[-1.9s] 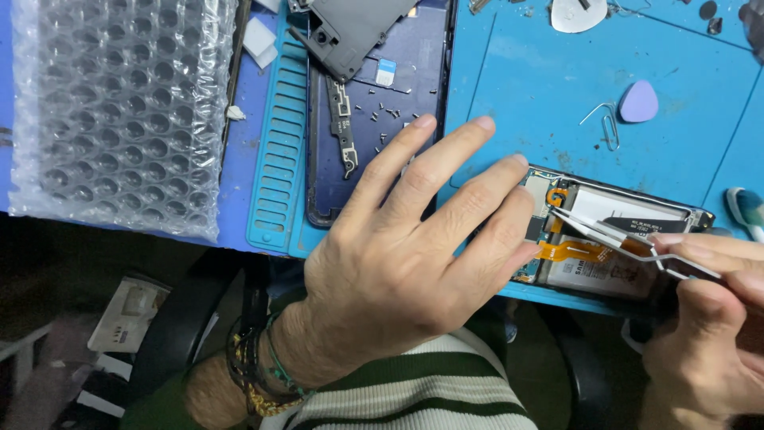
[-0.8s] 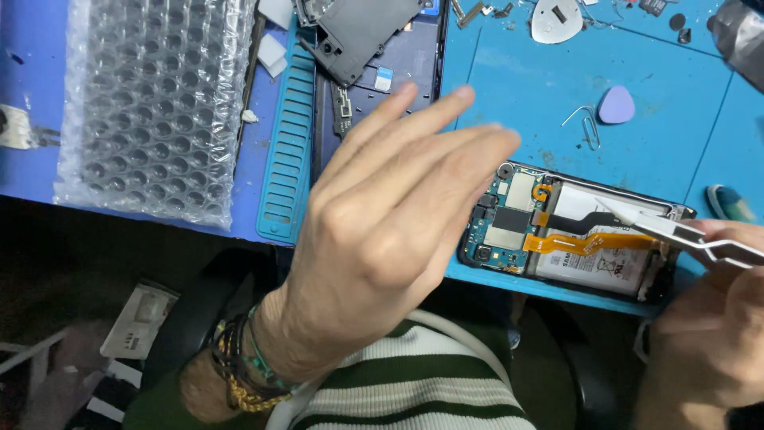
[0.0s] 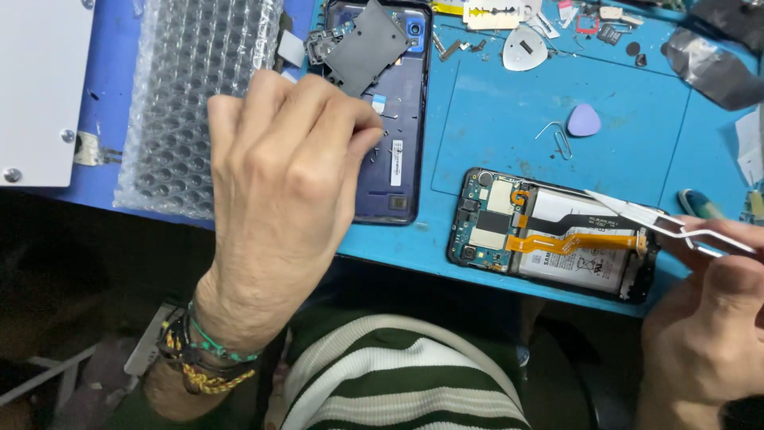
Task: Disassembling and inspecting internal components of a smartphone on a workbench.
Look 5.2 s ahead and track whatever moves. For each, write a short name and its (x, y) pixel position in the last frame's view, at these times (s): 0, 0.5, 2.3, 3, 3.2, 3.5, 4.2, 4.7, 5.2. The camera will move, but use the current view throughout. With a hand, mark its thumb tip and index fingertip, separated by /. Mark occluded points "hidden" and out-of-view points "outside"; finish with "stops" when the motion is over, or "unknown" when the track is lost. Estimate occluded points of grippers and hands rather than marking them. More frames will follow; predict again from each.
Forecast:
silver tweezers with black grip: (668, 225) outside hidden hidden hidden hidden hidden outside outside
opened smartphone with exposed battery: (553, 236) (553, 236) (536, 227) (533, 230) (532, 230) (531, 232) (538, 227) (548, 229) (551, 230)
dark precision screwdriver: hidden (708, 279) (733, 219) hidden hidden hidden hidden outside outside
left hand: (371, 128)/(370, 123) (449, 192)/(464, 186) (475, 256)/(477, 158) (473, 259)/(478, 161) (473, 260)/(482, 162) (472, 258)/(480, 167) (475, 253)/(490, 153) (551, 262)/(524, 146) (548, 235)/(509, 167)
right hand: (746, 264)/(723, 230) outside (710, 273)/(717, 234) (554, 257)/(567, 211) (552, 256)/(564, 215) (549, 256)/(560, 214) (563, 249)/(582, 213) (744, 263)/outside outside

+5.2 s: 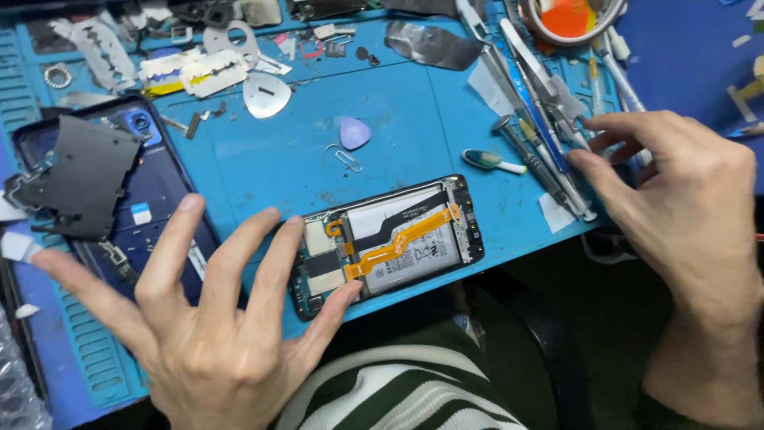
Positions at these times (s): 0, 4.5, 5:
opened smartphone with exposed battery: (384, 246) (323, 274) (323, 274)
left hand: (359, 273)/(293, 232) (297, 294)/(277, 266) (290, 258)/(290, 264)

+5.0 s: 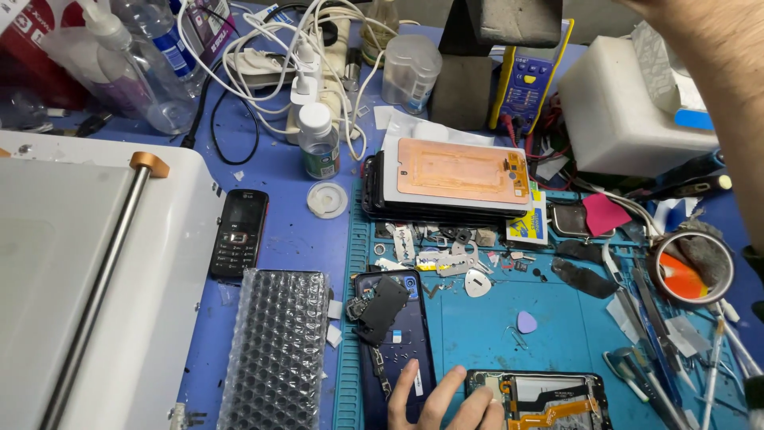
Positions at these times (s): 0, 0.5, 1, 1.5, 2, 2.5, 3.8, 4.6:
black curved tweezers: hidden (755, 206) outside outside outside (561, 420) outside outside
opened smartphone with exposed battery: (537, 404) (537, 404) (537, 404) (537, 404) outside outside stops
left hand: (493, 400)/(497, 403) (506, 428)/(504, 391) outside outside outside/(458, 407) outside/(445, 382) outside/(441, 385) outside/(441, 395)

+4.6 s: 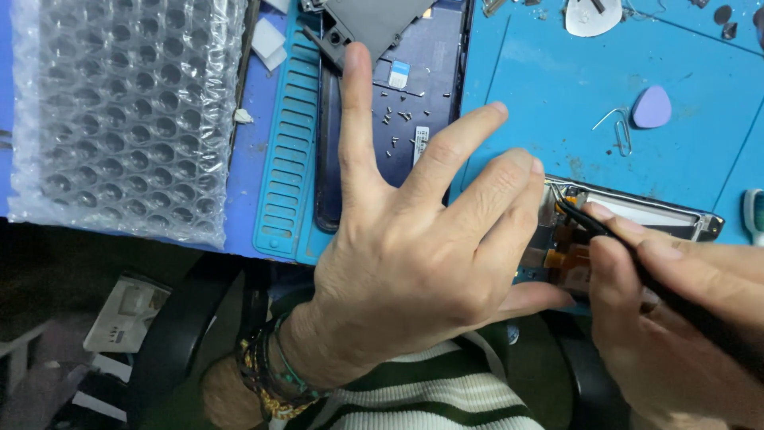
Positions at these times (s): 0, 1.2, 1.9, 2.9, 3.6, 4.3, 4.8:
black curved tweezers: (663, 287) (664, 299) (662, 301) (672, 237) (665, 290) (697, 238) (678, 242)
left hand: (594, 283)/(533, 173) (568, 286)/(525, 181) (575, 280)/(522, 181) (571, 287)/(521, 188) (573, 284)/(517, 189) (584, 287)/(526, 187) (595, 288)/(543, 171)
right hand: (610, 248)/(664, 248) (616, 242)/(625, 245) (617, 250)/(625, 256) (652, 232)/(722, 240) (616, 245)/(634, 231) (719, 239)/(703, 229) (654, 232)/(712, 245)

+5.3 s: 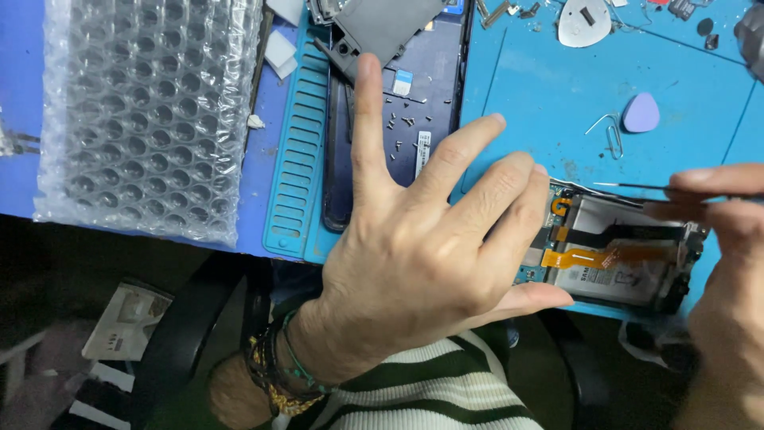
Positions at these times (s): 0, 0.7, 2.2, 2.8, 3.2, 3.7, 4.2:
black curved tweezers: (698, 191) (681, 110) (669, 96) (644, 87) (633, 88) (629, 88) (620, 84)
left hand: (583, 289)/(535, 173) (579, 302)/(546, 164) (574, 303)/(542, 168) (574, 303)/(539, 172) (580, 303)/(542, 178) (570, 299)/(542, 185) (565, 291)/(539, 187)
right hand: (734, 208)/(707, 200) (698, 115)/(708, 45) (673, 105)/(641, 102) (644, 94)/(608, 99) (630, 97)/(619, 41) (617, 102)/(614, 48) (609, 98)/(609, 42)

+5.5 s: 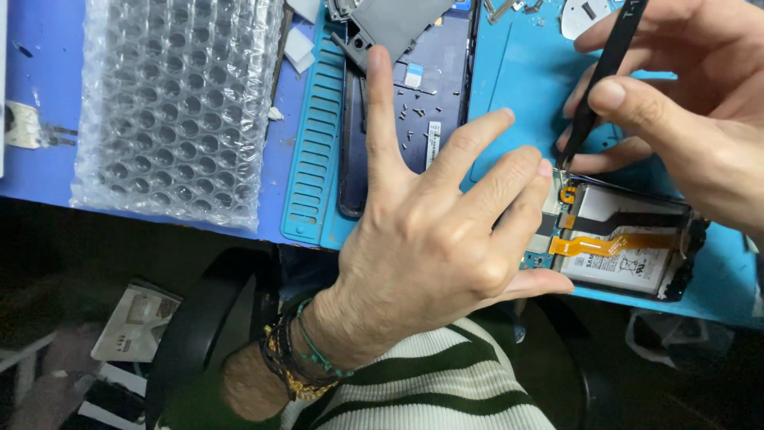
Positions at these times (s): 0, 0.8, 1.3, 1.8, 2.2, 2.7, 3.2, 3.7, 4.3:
black curved tweezers: (606, 69) (633, 74) (680, 79) (729, 146) (691, 117) (681, 125) (683, 97) (660, 67) (683, 103)
left hand: (569, 275)/(538, 167) (568, 279)/(533, 172) (570, 282)/(535, 170) (619, 312)/(594, 113) (567, 285)/(599, 111) (563, 292)/(599, 118) (559, 288)/(599, 120) (561, 287)/(594, 123) (580, 294)/(594, 122)
right hand: (598, 96)/(597, 32) (612, 119)/(617, 40) (725, 63)/(662, 48) (726, 153)/(736, 106) (701, 128)/(732, 73) (691, 129)/(649, 118) (679, 101)/(717, 28) (633, 69)/outside (746, 53)/(694, 44)

